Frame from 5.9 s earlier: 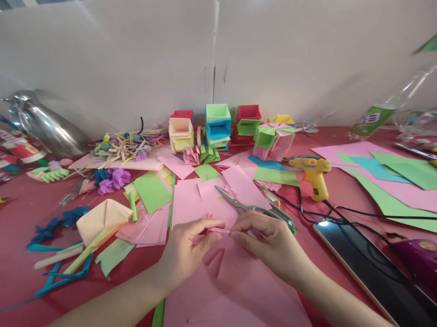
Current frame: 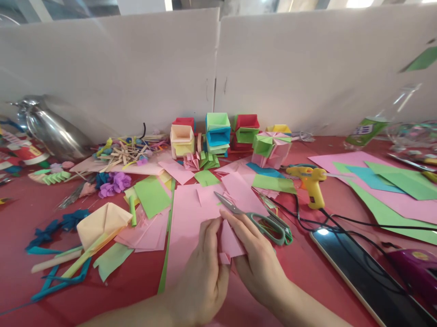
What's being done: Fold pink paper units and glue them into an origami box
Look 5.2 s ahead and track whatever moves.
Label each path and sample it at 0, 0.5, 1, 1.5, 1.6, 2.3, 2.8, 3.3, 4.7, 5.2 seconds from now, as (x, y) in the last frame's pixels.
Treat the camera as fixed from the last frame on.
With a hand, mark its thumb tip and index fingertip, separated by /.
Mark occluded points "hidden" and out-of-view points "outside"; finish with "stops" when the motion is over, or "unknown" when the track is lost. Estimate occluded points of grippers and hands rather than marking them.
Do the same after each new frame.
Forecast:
folded pink paper unit: (229, 241) (221, 236) (217, 244) (221, 236) (220, 227) (220, 226) (223, 228) (224, 229) (225, 231) (226, 241)
left hand: (224, 252)/(227, 218) (215, 241)/(221, 218) (207, 248)/(229, 226) (212, 229)/(206, 203) (209, 229)/(201, 205) (211, 232)/(216, 233) (214, 236)/(219, 237) (222, 248)/(227, 224) (218, 244)/(227, 228) (220, 253)/(231, 255)
right hand: (240, 249)/(219, 212) (232, 243)/(221, 220) (232, 236)/(222, 227) (231, 230)/(231, 238) (235, 220)/(237, 234) (235, 231)/(226, 228) (232, 232)/(226, 231) (233, 232)/(229, 237) (236, 227)/(235, 239) (232, 243)/(237, 258)

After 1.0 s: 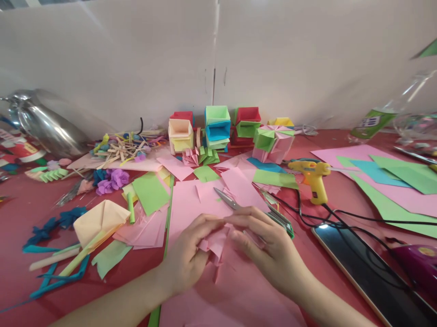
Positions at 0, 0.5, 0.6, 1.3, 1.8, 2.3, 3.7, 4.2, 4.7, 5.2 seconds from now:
folded pink paper unit: (216, 242) (220, 234) (220, 225) (220, 223) (223, 225) (224, 227) (225, 228) (226, 239) (226, 238) (222, 231)
left hand: (207, 246)/(228, 223) (211, 227)/(205, 200) (208, 227)/(200, 202) (210, 230)/(216, 230) (214, 234)/(219, 235) (222, 246)/(227, 221) (218, 241)/(227, 225) (220, 251)/(231, 253) (218, 246)/(231, 244) (213, 235)/(214, 237)
right hand: (232, 234)/(221, 224) (231, 227)/(231, 235) (235, 217)/(237, 231) (235, 228)/(226, 226) (232, 230)/(226, 228) (232, 230)/(229, 234) (236, 224)/(236, 237) (232, 240)/(237, 255) (232, 240)/(229, 244) (237, 232)/(228, 234)

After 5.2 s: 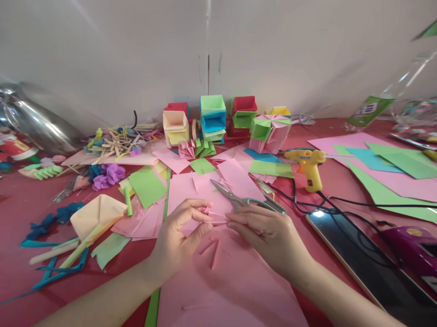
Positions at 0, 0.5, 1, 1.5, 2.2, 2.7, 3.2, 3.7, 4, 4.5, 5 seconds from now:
folded pink paper unit: (218, 220) (220, 223) (217, 227) (216, 229) (218, 222) (217, 227) (215, 223) (218, 230) (218, 229) (214, 224) (221, 232)
left hand: (209, 223)/(210, 225) (215, 229)/(212, 228) (203, 225)/(220, 226) (206, 227)/(219, 224) (206, 223)/(209, 227) (207, 225)/(208, 230) (210, 228)/(208, 209) (216, 227)/(221, 222) (216, 227)/(221, 225) (218, 226)/(219, 218) (220, 232)/(218, 234)
right hand: (233, 220)/(223, 222) (236, 218)/(232, 225) (238, 217)/(231, 224) (231, 221)/(229, 227) (232, 223)/(236, 229) (231, 221)/(232, 231) (230, 219)/(228, 229) (226, 224)/(224, 234) (224, 226)/(219, 234) (229, 218)/(231, 229) (227, 215)/(228, 223)

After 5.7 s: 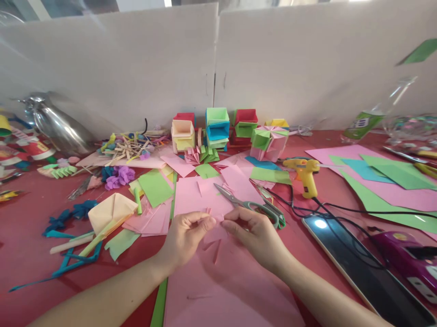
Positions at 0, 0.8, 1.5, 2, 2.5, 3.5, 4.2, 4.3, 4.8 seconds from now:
folded pink paper unit: (217, 222) (210, 234) (186, 207) (188, 205) (187, 207) (187, 204) (196, 208) (195, 208) hidden
bunch of folded pink paper units: (192, 157) (192, 157) (192, 157) (186, 155) (185, 158) (206, 209) (210, 207) (211, 206) (208, 212)
left hand: (216, 217)/(216, 231) (212, 212)/(227, 206) (185, 190)/(193, 190) (189, 190)/(198, 190) (186, 190)/(197, 189) (200, 199)/(201, 191) (208, 209)/(214, 195) (204, 206)/(214, 196) (195, 198)/(207, 194)
right hand: (223, 220)/(223, 226) (219, 226)/(221, 238) (197, 160)/(197, 154) (187, 162)/(186, 155) (186, 162)/(186, 158) (204, 223)/(204, 187) (212, 216)/(210, 189) (211, 216)/(211, 188) (211, 226)/(204, 194)

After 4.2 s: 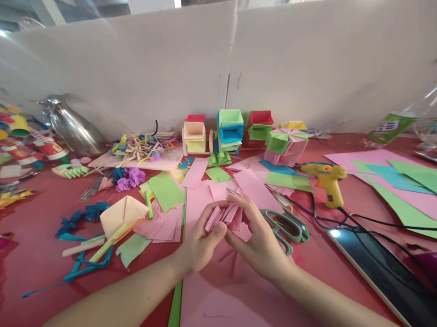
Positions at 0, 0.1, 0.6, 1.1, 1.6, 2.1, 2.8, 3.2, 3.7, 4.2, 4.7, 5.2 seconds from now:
bunch of folded pink paper units: (227, 216) (228, 216) (225, 222) (219, 222) (210, 213) (209, 211) (212, 221) (209, 222) (213, 219) (225, 222) (230, 224) (231, 225)
bunch of folded green paper units: (219, 160) (219, 160) (219, 160) (219, 160) (218, 159) (222, 154) (232, 214) (232, 220) (239, 226) (258, 226) stops
yellow hot glue gun: (326, 177) (326, 177) (326, 177) (326, 177) (326, 177) (326, 177) (326, 177) (326, 177) (326, 177) (326, 177) (332, 182) (336, 180)
left hand: (226, 220)/(232, 204) (222, 216)/(231, 205) (212, 206)/(223, 202) (239, 241)/(224, 200) (226, 219)/(216, 196) (225, 217)/(214, 195) (231, 222)/(228, 204) (226, 218)/(228, 204) (232, 229)/(222, 202) (234, 248)/(209, 187) (224, 249)/(219, 202) (227, 245)/(222, 204)
right hand: (229, 227)/(228, 197) (228, 226)/(228, 196) (228, 238)/(221, 202) (231, 243)/(220, 203) (222, 160)/(230, 156) (221, 151)/(225, 149) (239, 232)/(236, 193) (240, 230)/(234, 205) (242, 246)/(236, 198) (277, 223)/(259, 187) (330, 189)/(351, 179) (334, 177)/(352, 170)

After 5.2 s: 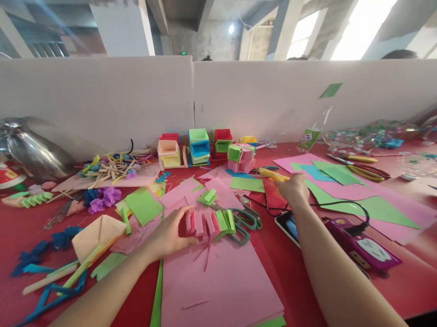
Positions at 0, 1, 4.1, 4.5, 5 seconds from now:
folded pink paper unit: hidden hidden (179, 222) (173, 215) (164, 207)
yellow hot glue gun: (276, 177) (228, 207) hidden (232, 228) (201, 275)
left hand: (199, 240)/(194, 207) (221, 211)/(225, 196) (169, 224)/(182, 197) (161, 214)/(171, 193) (154, 202)/(161, 188)
right hand: (273, 175)/(283, 169) (227, 220)/(225, 216) unknown

